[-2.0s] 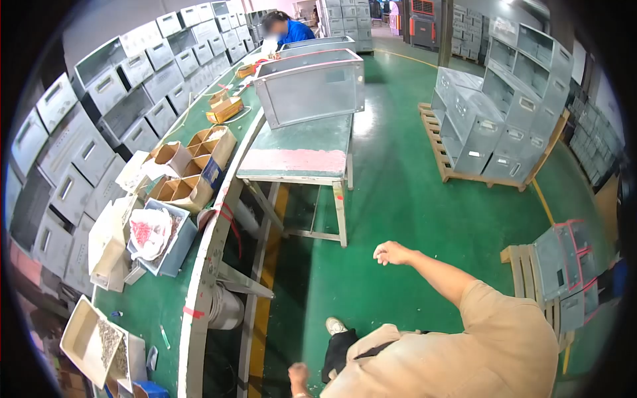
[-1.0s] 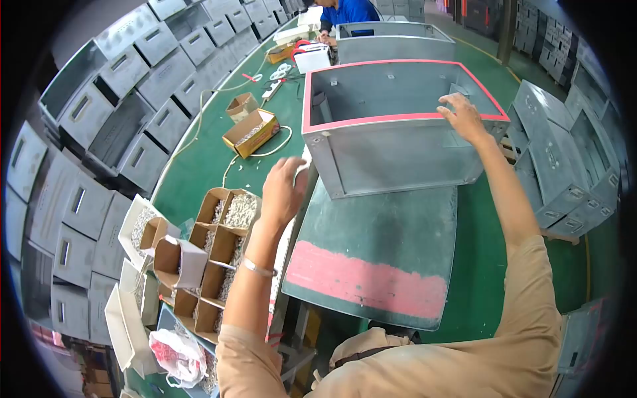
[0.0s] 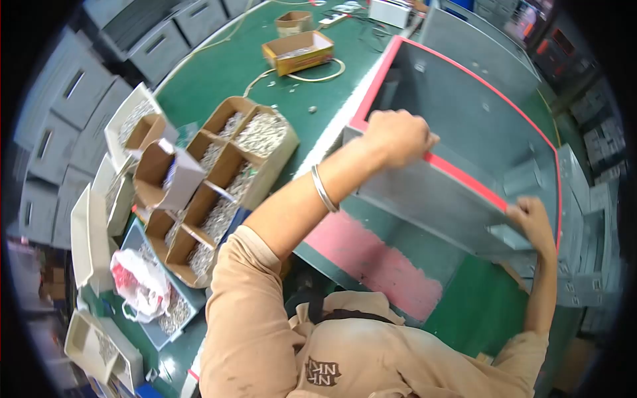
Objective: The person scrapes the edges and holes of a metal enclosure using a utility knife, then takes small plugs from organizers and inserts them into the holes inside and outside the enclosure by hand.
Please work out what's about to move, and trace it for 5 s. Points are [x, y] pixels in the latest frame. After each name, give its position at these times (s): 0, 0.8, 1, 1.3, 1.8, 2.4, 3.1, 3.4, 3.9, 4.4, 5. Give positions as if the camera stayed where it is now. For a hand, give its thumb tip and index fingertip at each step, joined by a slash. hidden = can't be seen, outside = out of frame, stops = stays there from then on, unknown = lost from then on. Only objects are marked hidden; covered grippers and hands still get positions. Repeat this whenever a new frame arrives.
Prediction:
gray metal enclosure with red-taped rim: [453, 159] [415, 214] [430, 213] stops
green utility knife: hidden [210, 285] [210, 285] [219, 284] [238, 282] [268, 279] [276, 239] [272, 235] [247, 228] [254, 231] [264, 234]
left hand: [434, 140]/[414, 145] [220, 268]/[219, 262] [226, 300]/[220, 293] [225, 287]/[222, 283] [229, 285]/[225, 284] [261, 296]/[255, 296] [236, 286]/[235, 283] [232, 283]/[233, 280] [235, 284]/[235, 282] [242, 295]/[244, 292] [247, 293]/[249, 291]
right hand: [510, 210]/[528, 218] [460, 270]/[462, 272] [383, 293]/[385, 291] [272, 315]/[274, 316] [287, 325]/[291, 322] [269, 302]/[265, 293] [278, 241]/[289, 240] [281, 238]/[294, 236] [250, 221]/[246, 220] [259, 237]/[250, 248] [290, 242]/[300, 241]

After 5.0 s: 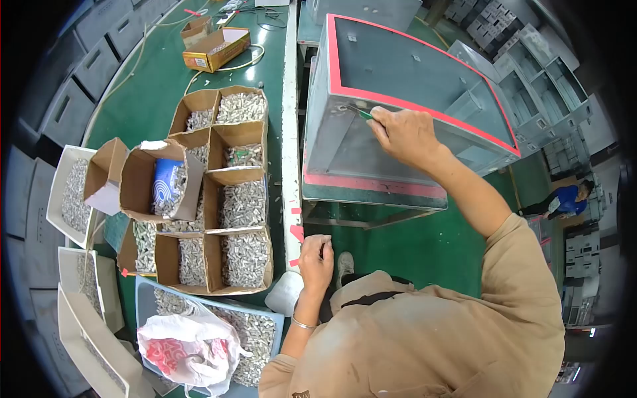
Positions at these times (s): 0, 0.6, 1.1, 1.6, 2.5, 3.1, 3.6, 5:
green utility knife: [365, 114] [332, 140] [400, 158] [516, 185] [516, 170] [509, 175] hidden [451, 194]
left hand: [327, 242]/[327, 238] [330, 250]/[331, 245] [344, 245]/[344, 242] [423, 104]/[422, 105] [415, 82]/[406, 84] [415, 85]/[404, 86] [413, 83]/[402, 85] [410, 77]/[399, 80]
right hand: [374, 124]/[380, 120] [329, 130]/[320, 141] [403, 150]/[390, 160] [509, 186]/[506, 184] [509, 174]/[508, 175] [507, 170]/[504, 172] [523, 177]/[527, 183] [450, 200]/[447, 198]

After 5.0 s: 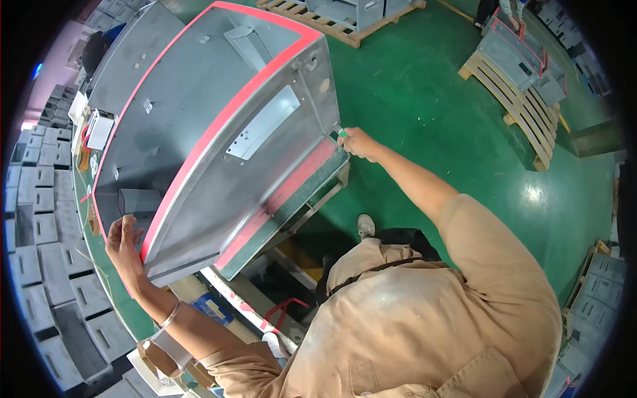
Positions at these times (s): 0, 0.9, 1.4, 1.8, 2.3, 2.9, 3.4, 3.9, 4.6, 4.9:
green utility knife: [342, 134] [342, 137] [342, 139] [332, 149] [226, 256] [234, 294] [243, 323] hidden hidden hidden
left hand: [125, 218]/[131, 218] [120, 220]/[125, 219] [120, 221]/[128, 220] [98, 259]/[103, 250] [128, 280]/[133, 276] [125, 294]/[130, 291] [147, 322]/[133, 322] [250, 367]/[239, 365] [260, 390]/[253, 390] [245, 388]/[241, 386]
right hand: [346, 141]/[343, 141] [354, 134]/[349, 128] [338, 140]/[337, 143] [336, 133]/[333, 138] [233, 259]/[232, 253] [226, 262]/[226, 260] [242, 325]/[246, 327] [250, 333]/[248, 327] [240, 310]/[241, 311] [245, 307]/[245, 307]

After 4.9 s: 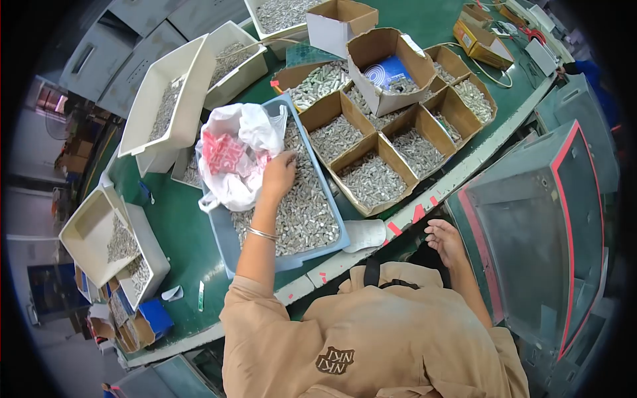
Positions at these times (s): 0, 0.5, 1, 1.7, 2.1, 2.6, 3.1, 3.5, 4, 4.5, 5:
handful of small plugs: hidden hidden [293, 156] [278, 175] [281, 182] [334, 203] [470, 262] [496, 300] [514, 340] [517, 345] [522, 345]
left hand: [293, 164]/[292, 153] [307, 164]/[302, 150] [303, 160]/[302, 154] [270, 163]/[277, 157] [274, 165]/[277, 168] [324, 173]/[336, 174] [490, 253]/[492, 249] [506, 289]/[508, 295] [525, 330]/[521, 334] [524, 340]/[519, 339] [527, 341]/[522, 342]
right hand: [434, 228]/[430, 223] [427, 228]/[423, 223] [425, 232]/[421, 228] [438, 232]/[433, 227] [434, 233]/[429, 229] [425, 217]/[417, 210] [496, 260]/[489, 253] [543, 364]/[545, 360] [559, 351]/[558, 349] [561, 354]/[560, 353] [564, 349]/[562, 348]

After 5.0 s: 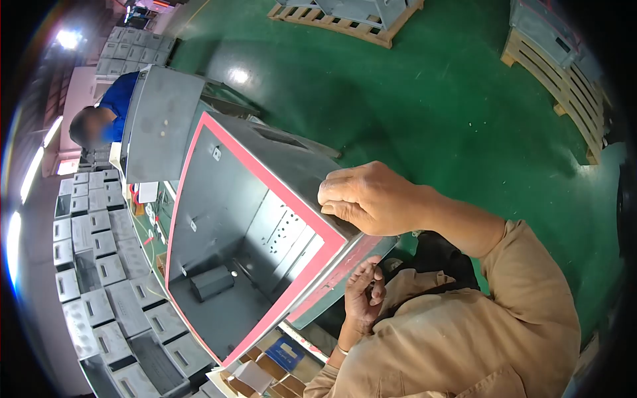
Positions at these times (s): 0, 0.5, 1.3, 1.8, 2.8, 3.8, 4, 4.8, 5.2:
handful of small plugs: [370, 289] [375, 284] [373, 279] [370, 279] [344, 312] hidden hidden [313, 314] [317, 309]
small white plug: hidden hidden [339, 213] [337, 224] [372, 209] hidden hidden hidden hidden
left hand: [367, 267]/[376, 259] [371, 260]/[382, 241] [367, 253]/[376, 248] [366, 255]/[372, 251] [337, 296]/[343, 293] [305, 314]/[306, 311] [310, 317]/[311, 315] [307, 303]/[306, 308] [308, 298]/[311, 300]
right hand: [329, 205]/[332, 204] [327, 188]/[351, 207] [344, 216]/[341, 212] [342, 225]/[343, 218] [375, 219]/[373, 217] [339, 208]/[345, 207] [323, 214]/[332, 210] [326, 221]/[337, 214] [339, 230]/[349, 221]

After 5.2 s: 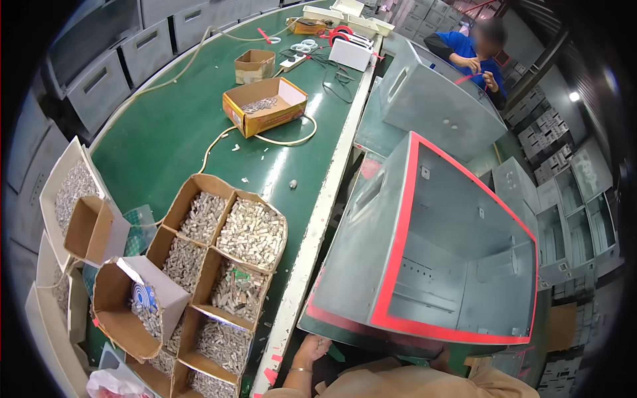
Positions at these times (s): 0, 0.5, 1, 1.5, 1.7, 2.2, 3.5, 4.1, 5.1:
handful of small plugs: [320, 346] [319, 361] [319, 357] [318, 355] [317, 352] [320, 350] [411, 397] [388, 393] [356, 388]
small white plug: hidden hidden hidden hidden hidden hidden [419, 384] [431, 379] [393, 365]
left hand: [327, 331]/[326, 335] [327, 348]/[324, 352] [322, 344]/[322, 344] [318, 333]/[322, 336] [317, 330]/[321, 333] [319, 337]/[322, 337] [432, 388]/[429, 371] [400, 377]/[407, 381] [370, 374]/[378, 372]
right hand: [435, 339]/[433, 338] [433, 343]/[433, 341] [440, 342]/[435, 339] [443, 342]/[436, 338] [439, 340]/[433, 337] [443, 338]/[436, 336] [426, 385]/[423, 385] [438, 378]/[436, 378] [417, 361]/[405, 360]

